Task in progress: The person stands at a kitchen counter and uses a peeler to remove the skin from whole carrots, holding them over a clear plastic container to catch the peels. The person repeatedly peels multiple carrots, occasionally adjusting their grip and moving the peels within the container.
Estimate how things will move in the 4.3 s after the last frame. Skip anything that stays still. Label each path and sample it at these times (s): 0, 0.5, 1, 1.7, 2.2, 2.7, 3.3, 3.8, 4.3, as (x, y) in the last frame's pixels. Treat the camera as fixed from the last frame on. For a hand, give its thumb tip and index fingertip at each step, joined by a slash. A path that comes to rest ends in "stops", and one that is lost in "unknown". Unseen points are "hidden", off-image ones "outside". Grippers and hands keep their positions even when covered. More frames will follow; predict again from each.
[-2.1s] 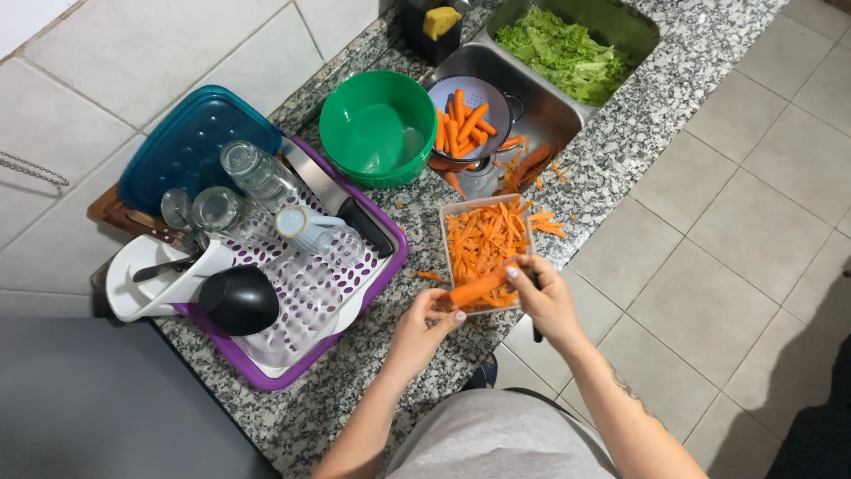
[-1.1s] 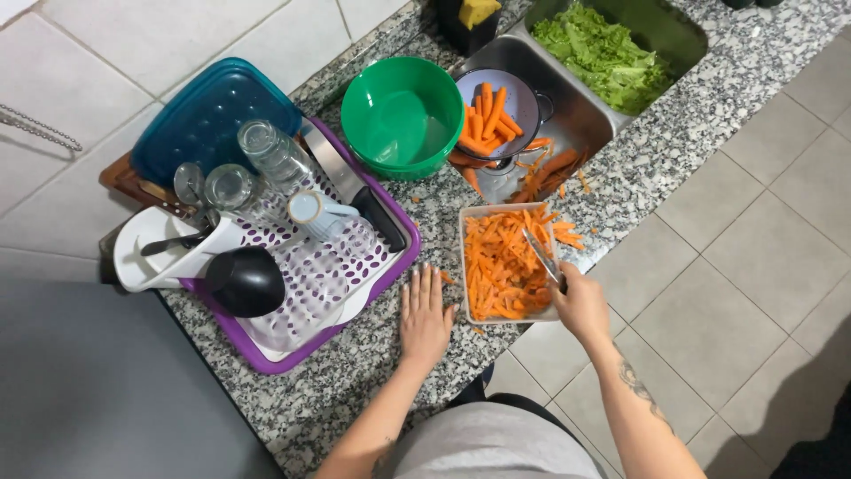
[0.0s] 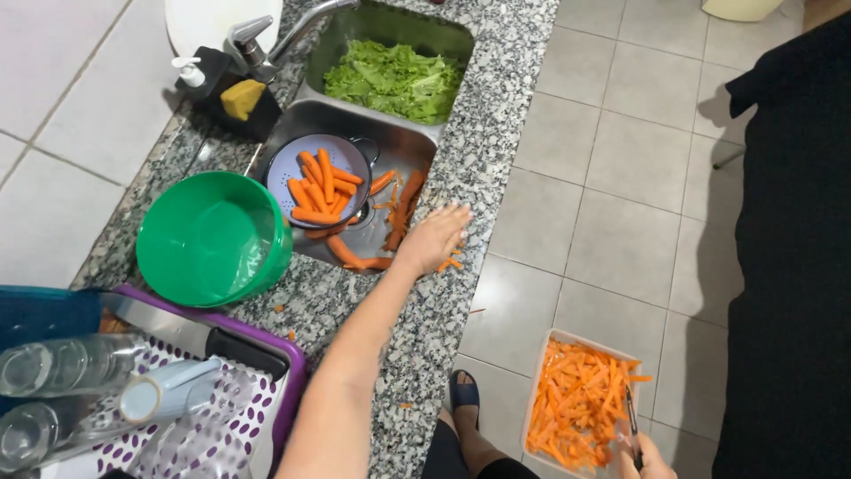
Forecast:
clear plastic container of carrot peels: (581, 404) (507, 373) (498, 382) (447, 372) (390, 362) (388, 347) stops
black-handled metal peeler: (633, 428) (548, 387) (524, 394) (498, 364) (442, 348) (537, 266) (401, 302) (380, 405) (377, 396)
thick whole carrot: hidden hidden hidden hidden hidden hidden (356, 355) (366, 461) (332, 410)
small bunch of loose carrot peels: (451, 257) (422, 397) hidden hidden hidden hidden hidden hidden hidden
left hand: (462, 231)/(471, 212) (408, 403)/(425, 377) (475, 376)/(487, 365) (434, 446)/(434, 419) (341, 309)/(343, 303) (358, 244)/(347, 244) (352, 363)/(354, 337) outside/(348, 452) (337, 419)/(308, 400)
right hand: (616, 436)/(631, 456) (546, 402)/(550, 411) (524, 412)/(525, 400) (498, 381)/(499, 376) (456, 358)/(449, 330) (540, 281)/(540, 269) (401, 334)/(419, 328) (382, 444)/(404, 424) (372, 372)/(391, 410)

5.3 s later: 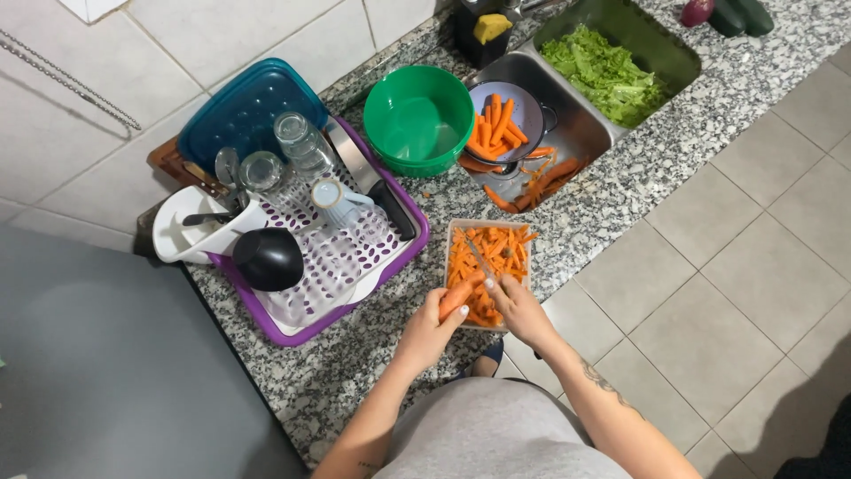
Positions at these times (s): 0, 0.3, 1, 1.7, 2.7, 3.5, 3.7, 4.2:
black-handled metal peeler: (489, 275) (487, 301) (494, 300) (490, 317) (509, 276) (515, 285) (505, 283) (515, 285)
thick whole carrot: (460, 294) (458, 285) (467, 293) (459, 294) (478, 311) (460, 307) (458, 298) (464, 300)
left hand: (465, 312)/(451, 298) (458, 312)/(455, 296) (461, 323)/(461, 304) (461, 316)/(459, 299) (477, 335)/(468, 315) (446, 332)/(448, 335) (447, 319)/(447, 326) (452, 325)/(451, 330)
right hand: (488, 282)/(497, 302) (495, 326)/(493, 299) (501, 312)/(498, 298) (502, 337)/(494, 311) (492, 275)/(495, 294) (531, 300)/(522, 288) (521, 305)/(515, 290) (528, 301)/(524, 289)

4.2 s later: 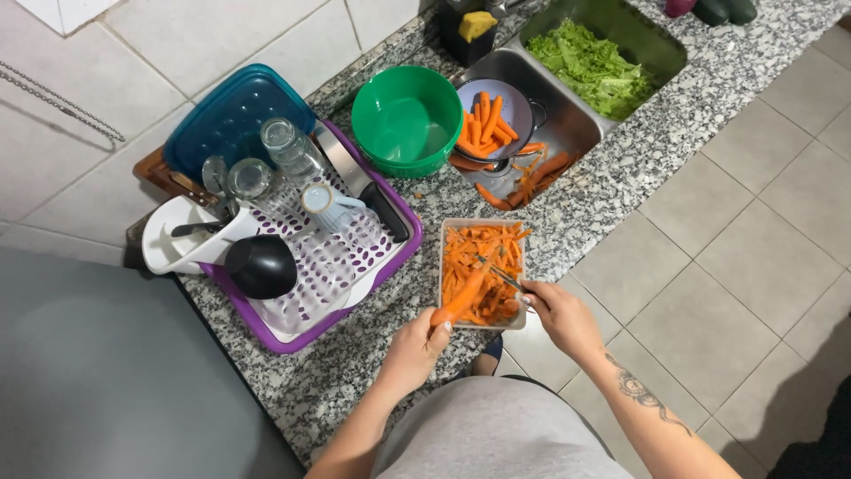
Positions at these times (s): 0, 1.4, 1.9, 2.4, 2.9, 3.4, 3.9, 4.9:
black-handled metal peeler: (511, 281) (489, 289) (516, 281) (514, 274) (496, 286) (489, 296) (471, 314) (503, 294)
right hand: (524, 296)/(520, 285) (501, 301)/(497, 288) (534, 296)/(525, 285) (531, 290)/(525, 279) (511, 311)/(506, 297) (505, 317)/(498, 305) (496, 333)/(485, 308) (510, 306)/(501, 292)

